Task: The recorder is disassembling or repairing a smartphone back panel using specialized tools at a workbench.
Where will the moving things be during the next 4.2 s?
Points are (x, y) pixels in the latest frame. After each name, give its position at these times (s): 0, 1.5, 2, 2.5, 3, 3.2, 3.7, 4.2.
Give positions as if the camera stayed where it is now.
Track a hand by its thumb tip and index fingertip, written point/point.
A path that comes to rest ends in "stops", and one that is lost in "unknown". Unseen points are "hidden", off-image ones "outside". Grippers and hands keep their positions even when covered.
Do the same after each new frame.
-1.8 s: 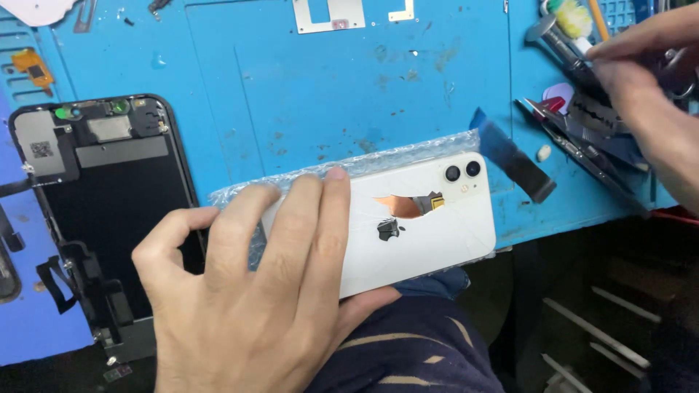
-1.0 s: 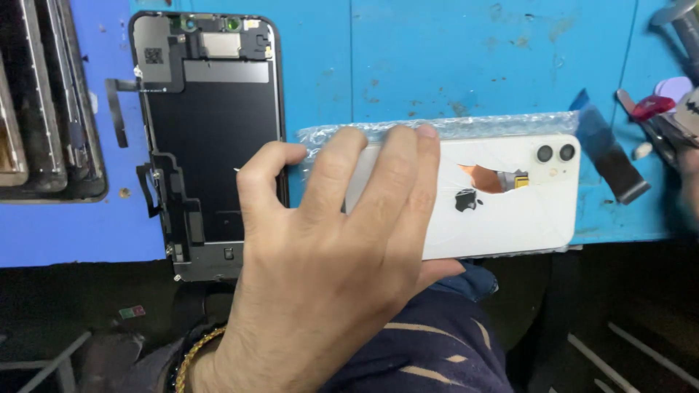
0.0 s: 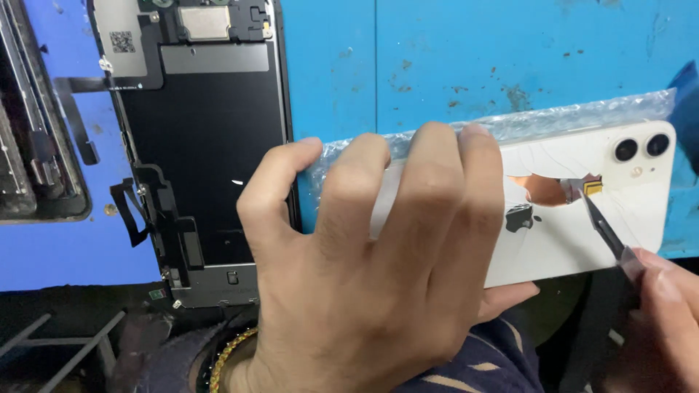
white iPhone with cracked back: (516, 210) (549, 201) (552, 203) (559, 204) (553, 205) stops
metal scalpel: (633, 267) (594, 265) (593, 265) (608, 278) (594, 273) (594, 271) (590, 270) (587, 269)
left hand: (545, 261)/(470, 135) (497, 272)/(486, 153) (501, 260)/(484, 154) (502, 286)/(499, 157) (500, 277)/(491, 156) (503, 277)/(490, 159) (499, 257)/(483, 158) (484, 247)/(483, 158)
right hand: (661, 295)/(639, 267) (592, 325)/(609, 282) (597, 331)/(619, 288) (611, 325)/(626, 287) (599, 327)/(605, 290) (595, 329)/(603, 291) (592, 322)/(604, 286) (600, 318)/(599, 289)

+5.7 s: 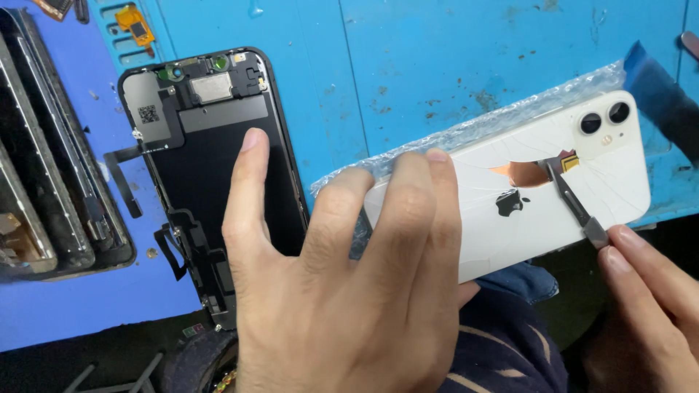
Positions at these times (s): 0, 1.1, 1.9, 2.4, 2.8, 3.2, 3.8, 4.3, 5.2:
white iPhone with cracked back: (507, 192) (504, 196) (523, 202) (540, 212) (613, 229) (657, 247) (646, 234) (629, 232) (633, 230)
metal scalpel: (600, 238) (594, 238) (593, 240) (587, 245) (583, 252) (599, 264) (590, 261) (584, 259) (580, 265)
left hand: (469, 280)/(439, 156) (472, 275)/(439, 158) (476, 288)/(453, 162) (502, 295)/(465, 171) (627, 278)/(630, 159) (635, 216)/(641, 182) (595, 228)/(599, 203) (588, 241)/(559, 226) (588, 241)/(603, 171)
right hand: (599, 298)/(613, 259) (586, 295)/(602, 260) (588, 302)/(599, 252) (596, 304)/(598, 256) (588, 298)/(588, 264) (584, 295)/(608, 270) (575, 287)/(604, 268) (577, 290)/(603, 264) (595, 318)/(593, 281)

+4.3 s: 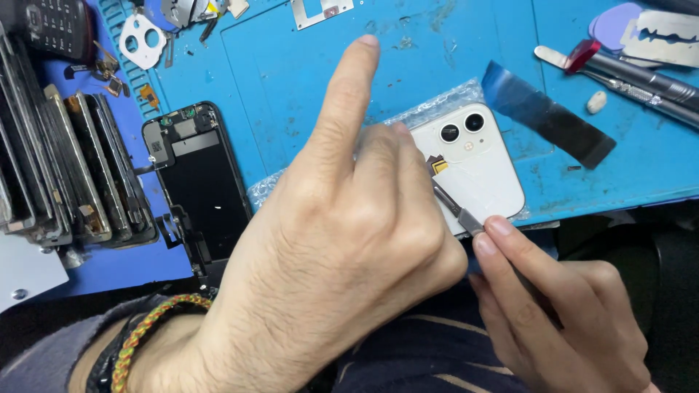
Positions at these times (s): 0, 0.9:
metal scalpel: (483, 235) (505, 247)
left hand: (379, 191)/(352, 179) (376, 190)/(372, 132)
right hand: (492, 270)/(485, 235) (533, 308)/(503, 260)

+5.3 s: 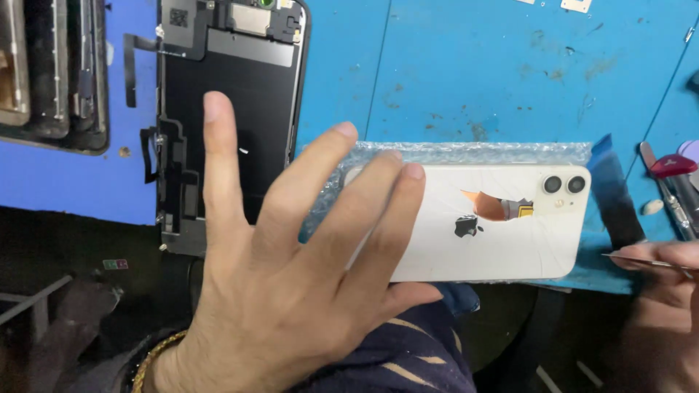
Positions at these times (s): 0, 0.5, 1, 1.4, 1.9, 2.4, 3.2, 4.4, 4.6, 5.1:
white iPhone with cracked back: (464, 223) (437, 198) (421, 197) (419, 199) (427, 198) (467, 212) (518, 248) (524, 208) (524, 208) (488, 205)
metal scalpel: hidden (618, 150) (577, 163) (587, 173) (585, 166) outside (658, 256) outside stops
blue-black plastic film strip: (615, 194) (615, 194) (615, 194) (615, 194) (615, 194) (615, 194) (615, 194) (615, 194) (652, 191) outside
left hand: (448, 301)/(412, 171) (443, 279)/(414, 151) (436, 244)/(387, 185) (424, 203)/(384, 186) (435, 201)/(401, 185) (480, 313)/(454, 156) (504, 341)/(525, 189) (464, 275)/(489, 168) (453, 276)/(476, 169) (444, 308)/(408, 125)

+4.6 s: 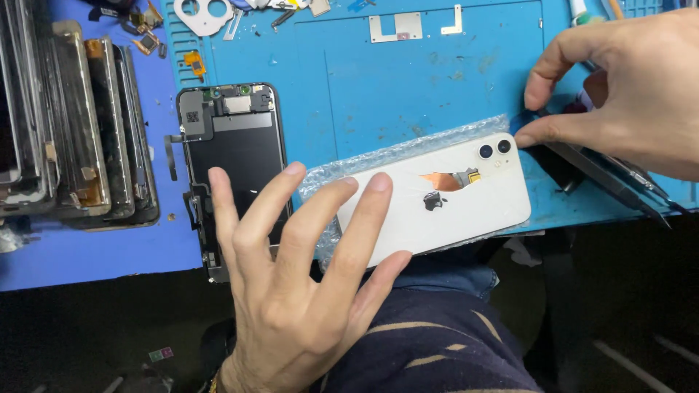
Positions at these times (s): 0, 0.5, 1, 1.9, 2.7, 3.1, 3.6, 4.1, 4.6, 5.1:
white iPhone with cracked back: (431, 198) (412, 202) (400, 176) (398, 176) (378, 174) (371, 175) (372, 176) (382, 183) (374, 187) (389, 187)
blue-black plastic film strip: (546, 153) (596, 74) (538, 146) hidden hidden hidden hidden (423, 131) (577, 117) hidden
left hand: (402, 256)/(382, 187) (402, 279)/(340, 169) (392, 245)/(339, 142) (381, 232)/(326, 149) (332, 175)/(311, 151) (322, 170)/(310, 155) (315, 167)/(308, 159) (328, 185)/(308, 165) (322, 187)/(304, 166) (377, 242)/(311, 159)
right hand: (536, 148)/(556, 106) (610, 81)/(627, 60) (502, 164)/(481, 143) (476, 149)/(458, 122) (465, 144)/(442, 124) (426, 145)/(405, 128) (412, 149)/(391, 137) (401, 164)/(384, 134) (533, 116)/(519, 112) (461, 149)/(441, 129)

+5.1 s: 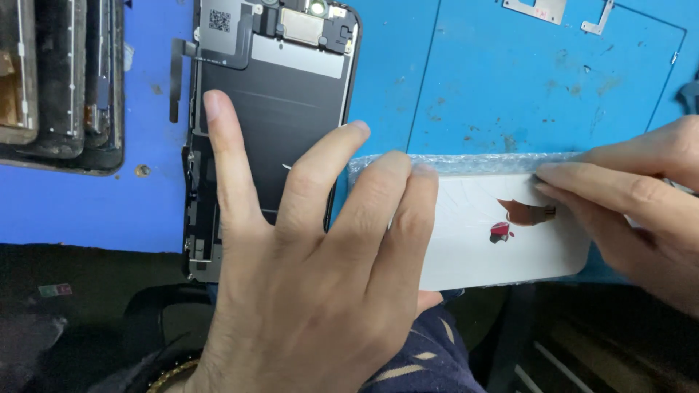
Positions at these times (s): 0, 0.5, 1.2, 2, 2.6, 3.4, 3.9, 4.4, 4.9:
white iPhone with cracked back: (486, 230) (487, 229) (481, 233) (483, 239) (487, 233) (490, 234) (486, 235) (495, 241) (508, 251)
left hand: (460, 299)/(420, 177) (463, 302)/(421, 173) (441, 237)/(413, 177) (437, 223)/(418, 183) (446, 242)/(423, 180) (452, 240)/(425, 179) (429, 216)/(418, 178) (449, 289)/(428, 184) (446, 271)/(442, 173)
right hand: (545, 194)/(543, 169) (549, 197)/(541, 177) (541, 184)/(540, 169) (499, 175)/(494, 164) (547, 182)/(546, 166) (576, 182)/(560, 173) (547, 181)/(539, 170) (521, 182)/(514, 172) (498, 188)/(470, 172)

